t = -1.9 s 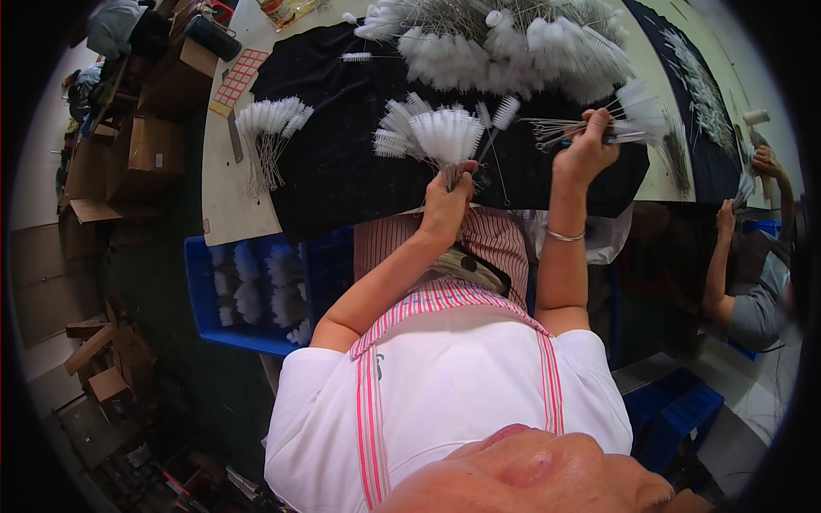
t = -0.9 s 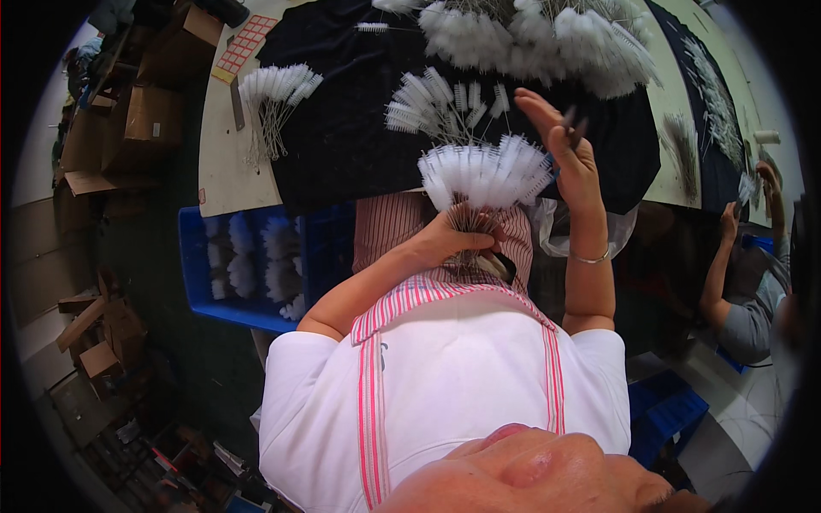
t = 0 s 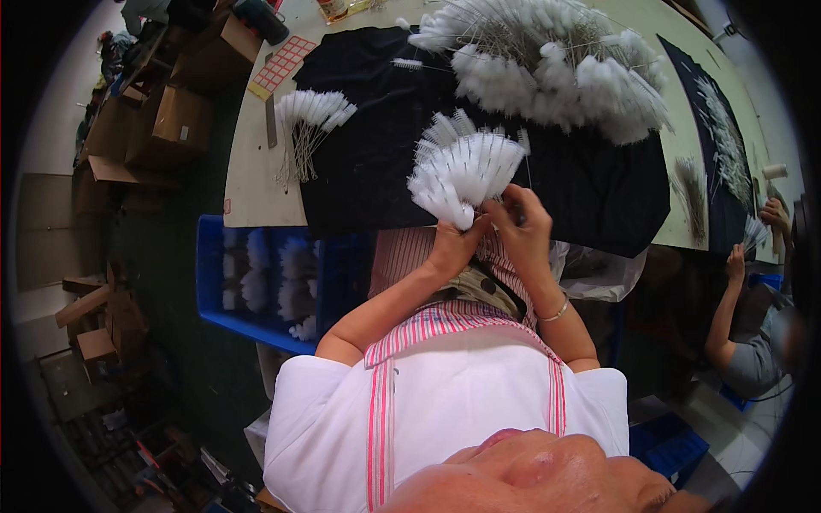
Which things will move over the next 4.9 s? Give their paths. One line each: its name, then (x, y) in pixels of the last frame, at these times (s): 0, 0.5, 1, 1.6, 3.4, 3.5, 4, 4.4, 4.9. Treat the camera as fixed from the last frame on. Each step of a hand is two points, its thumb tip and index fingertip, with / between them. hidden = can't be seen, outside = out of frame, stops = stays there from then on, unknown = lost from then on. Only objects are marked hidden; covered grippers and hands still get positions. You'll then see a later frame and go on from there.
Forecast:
bunch of white wire brushes: (467, 180) (469, 146) (457, 89) (473, 104) (306, 119) (299, 120) hidden hidden hidden
small bunch of white wire brushes: (449, 127) (449, 127) (449, 127) (449, 127) (449, 127) (449, 127) (449, 127) (462, 165) (445, 161)
blue thread snips: (558, 207) (577, 157) (559, 162) (558, 175) hidden hidden (539, 168) (491, 173) (541, 170)
left hand: (489, 215)/(490, 206) (501, 196)/(505, 163) (507, 132)/(501, 94) (509, 167)/(520, 140) (328, 150)/(275, 135) (326, 156)/(273, 141) (469, 194)/(463, 193) (475, 164)/(479, 176) (481, 166)/(485, 168)
right hand: (494, 203)/(502, 197) (540, 138)/(534, 141) (565, 143)/(536, 131) (550, 158)/(526, 161) (520, 189)/(521, 194) (520, 185)/(527, 189) (524, 167)/(540, 168) (482, 177)/(490, 168) (522, 170)/(523, 164)

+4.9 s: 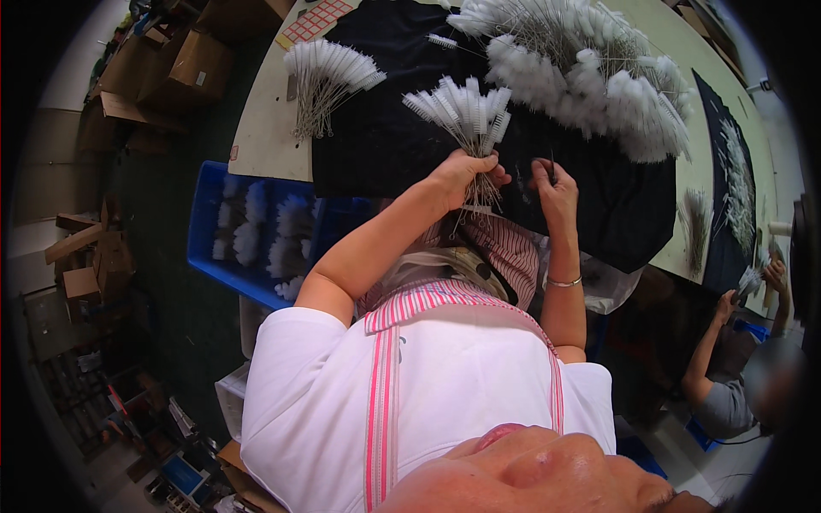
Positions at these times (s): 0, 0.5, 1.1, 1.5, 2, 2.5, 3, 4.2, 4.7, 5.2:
small bunch of white wire brushes: (471, 131) (509, 122) (444, 125) (497, 115) (552, 130) (517, 129) (437, 143) (600, 152) (552, 82) (547, 76)
blue thread snips: (552, 168) (575, 173) (575, 173) (575, 173) (575, 173) (575, 173) (575, 173) (575, 173) (575, 173) (572, 157)
left hand: (495, 154)/(497, 157) (498, 151)/(500, 148) (475, 132)/(485, 139) (495, 146)/(497, 138) (486, 153)/(500, 151) (411, 86)/(430, 81) (404, 100)/(412, 93) (524, 194)/(509, 160) (505, 137)/(506, 141) (511, 139)/(511, 134)
right hand: (533, 165)/(535, 160) (498, 143)/(490, 139) (540, 143)/(541, 150) (517, 131)/(524, 119) (449, 174)/(479, 133) (394, 93)/(413, 95) (395, 72)/(395, 72) (524, 153)/(526, 140) (546, 154)/(559, 147) (568, 164)/(575, 164)

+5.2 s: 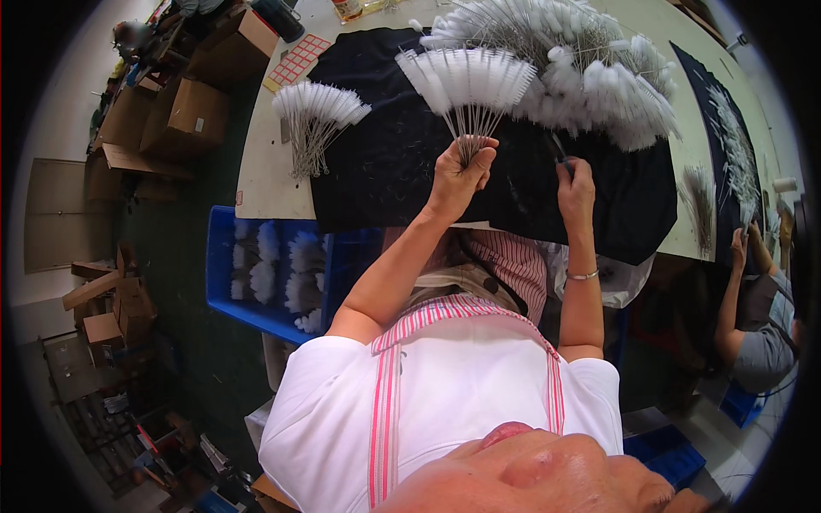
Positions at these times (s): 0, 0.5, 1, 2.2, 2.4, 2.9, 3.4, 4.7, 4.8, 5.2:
small bunch of white wire brushes: (471, 97) (495, 164) (484, 156) (477, 95) (477, 96) (470, 98) (470, 97) (512, 160) (506, 164) (456, 175)
blue thread snips: (562, 156) (548, 192) (556, 199) (555, 186) (551, 185) (547, 186) (547, 187) (542, 200) (526, 204) (473, 206)
single white wire brush: hidden hidden (549, 163) (523, 163) (524, 164) (522, 167) (526, 174) hidden hidden hidden
left hand: (494, 151)/(495, 145) (507, 209)/(514, 217) (503, 204)/(504, 206) (515, 137)/(518, 150) (514, 139)/(518, 152) (511, 144)/(515, 155) (511, 168)/(516, 158) (521, 213)/(528, 201) (511, 220)/(515, 207) (469, 244)/(469, 223)
right hand: (559, 164)/(566, 163) (519, 190)/(517, 182) (525, 191)/(523, 187) (556, 193)/(565, 178) (549, 193)/(559, 180) (546, 190)/(552, 193) (551, 192)/(554, 198) (519, 198)/(518, 203) (507, 202)/(510, 204) (445, 205)/(496, 166)

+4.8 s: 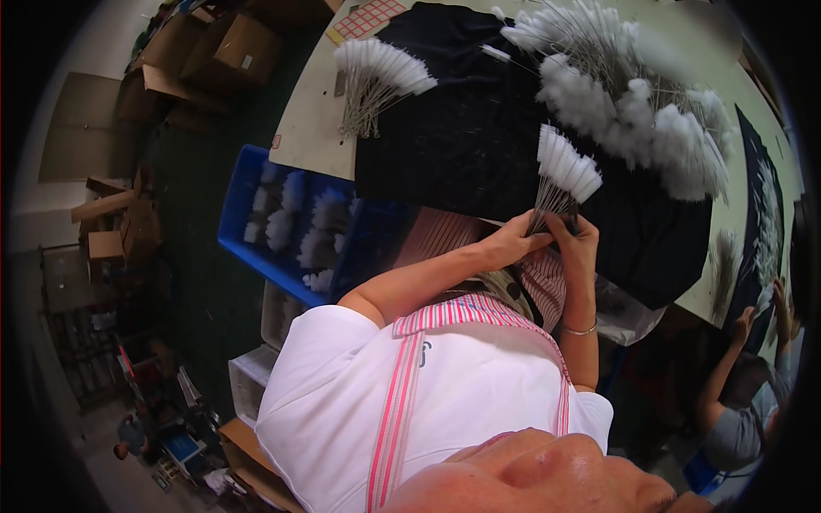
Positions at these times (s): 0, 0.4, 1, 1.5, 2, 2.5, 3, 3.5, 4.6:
small bunch of white wire brushes: (562, 177) (511, 174) (368, 98) (351, 61) hidden hidden hidden hidden hidden
thick bunch of white wire brushes: (376, 81) (376, 81) (376, 81) (376, 81) (376, 81) (384, 78) (379, 73) (351, 67) (385, 56)
blue thread snips: (572, 223) (534, 215) (543, 218) (550, 220) (563, 220) (562, 227) (561, 231) (601, 204) (601, 204)
left hand: (553, 234)/(559, 222) (505, 246)/(510, 225) (400, 130)/(394, 147) (361, 82)/(334, 94) (347, 90)/(332, 90) (367, 108)/(335, 88) (352, 106)/(333, 84) (346, 100)/(346, 91) (360, 99)/(352, 78)
right hand: (554, 216)/(557, 218) (494, 202)/(554, 177) (507, 211)/(530, 188) (522, 219)/(532, 207) (527, 216)/(530, 208) (529, 217)/(534, 208) (529, 218)/(534, 210) (529, 165)/(552, 159) (352, 78)/(348, 89)

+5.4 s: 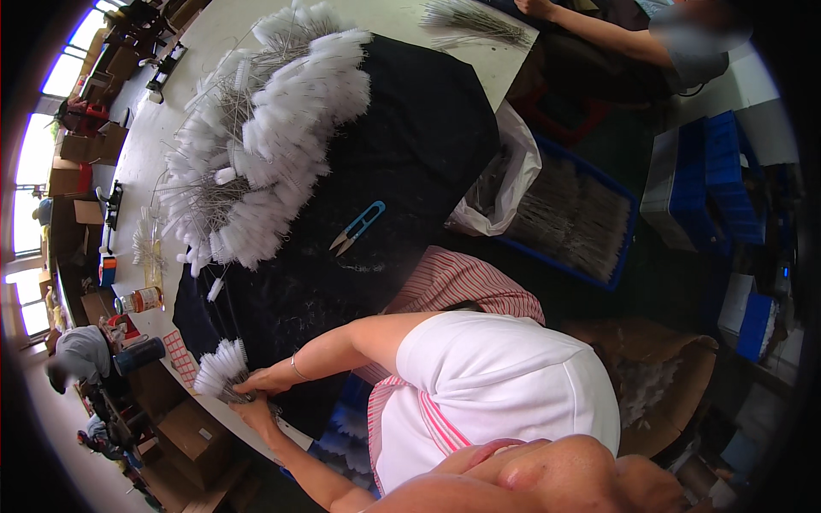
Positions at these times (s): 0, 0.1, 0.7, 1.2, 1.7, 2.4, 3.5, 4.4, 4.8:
thick bunch of white wire brushes: (228, 376) (227, 375) (232, 426) (271, 401) (278, 404) (248, 394) (297, 421) (328, 449) (333, 430)
left hand: (258, 388)/(232, 395) (253, 384)/(227, 387) (262, 423)/(237, 425) (309, 393)/(268, 397) (316, 386)/(284, 373) (316, 353)/(298, 347) (347, 404)/(318, 400) (354, 431)/(343, 441) (358, 423)/(342, 432)
right hand: (238, 389)/(241, 394) (238, 381)/(240, 381) (267, 453)/(239, 398) (284, 411)/(273, 399) (293, 408)/(278, 368) (323, 385)/(310, 372) (285, 448)/(231, 410) (334, 426)/(300, 439) (340, 429)/(305, 438)

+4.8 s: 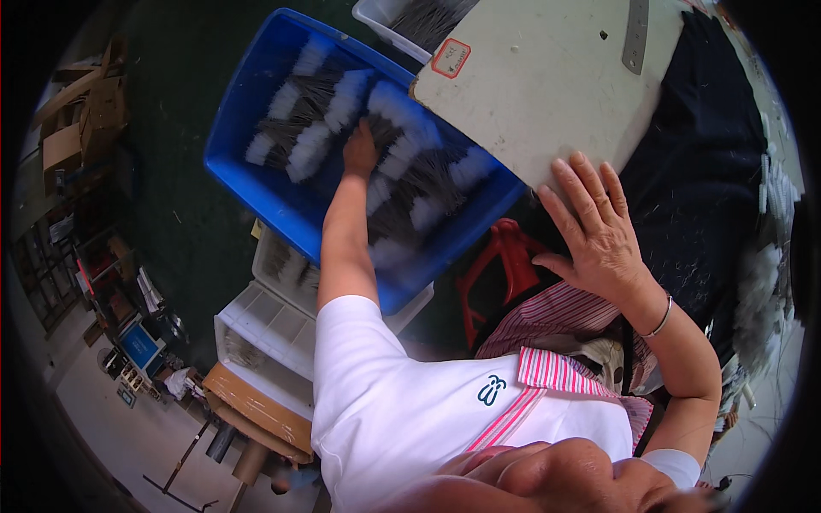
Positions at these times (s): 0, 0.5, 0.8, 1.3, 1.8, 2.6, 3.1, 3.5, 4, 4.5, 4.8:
bunch of white wire brushes: hidden hidden hidden hidden hidden (767, 277) (775, 273) (775, 339) (747, 368) (724, 297) (721, 291)
single white wire brush: hidden hidden hidden hidden hidden hidden hidden hidden hidden (735, 373) (711, 362)
left hand: (380, 142)/(363, 117) (371, 127)/(374, 112) (357, 100)/(349, 90) outside unknown
right hand: (550, 263)/(542, 187) (537, 253)/(536, 185) (520, 247)/(523, 178) (652, 324)/(670, 312) (782, 319)/(777, 312) (782, 306)/(778, 293) (792, 330)/(787, 321) (779, 327)/(773, 303) (738, 347)/(733, 341) (737, 374)/(742, 364) (727, 369)/(721, 361)

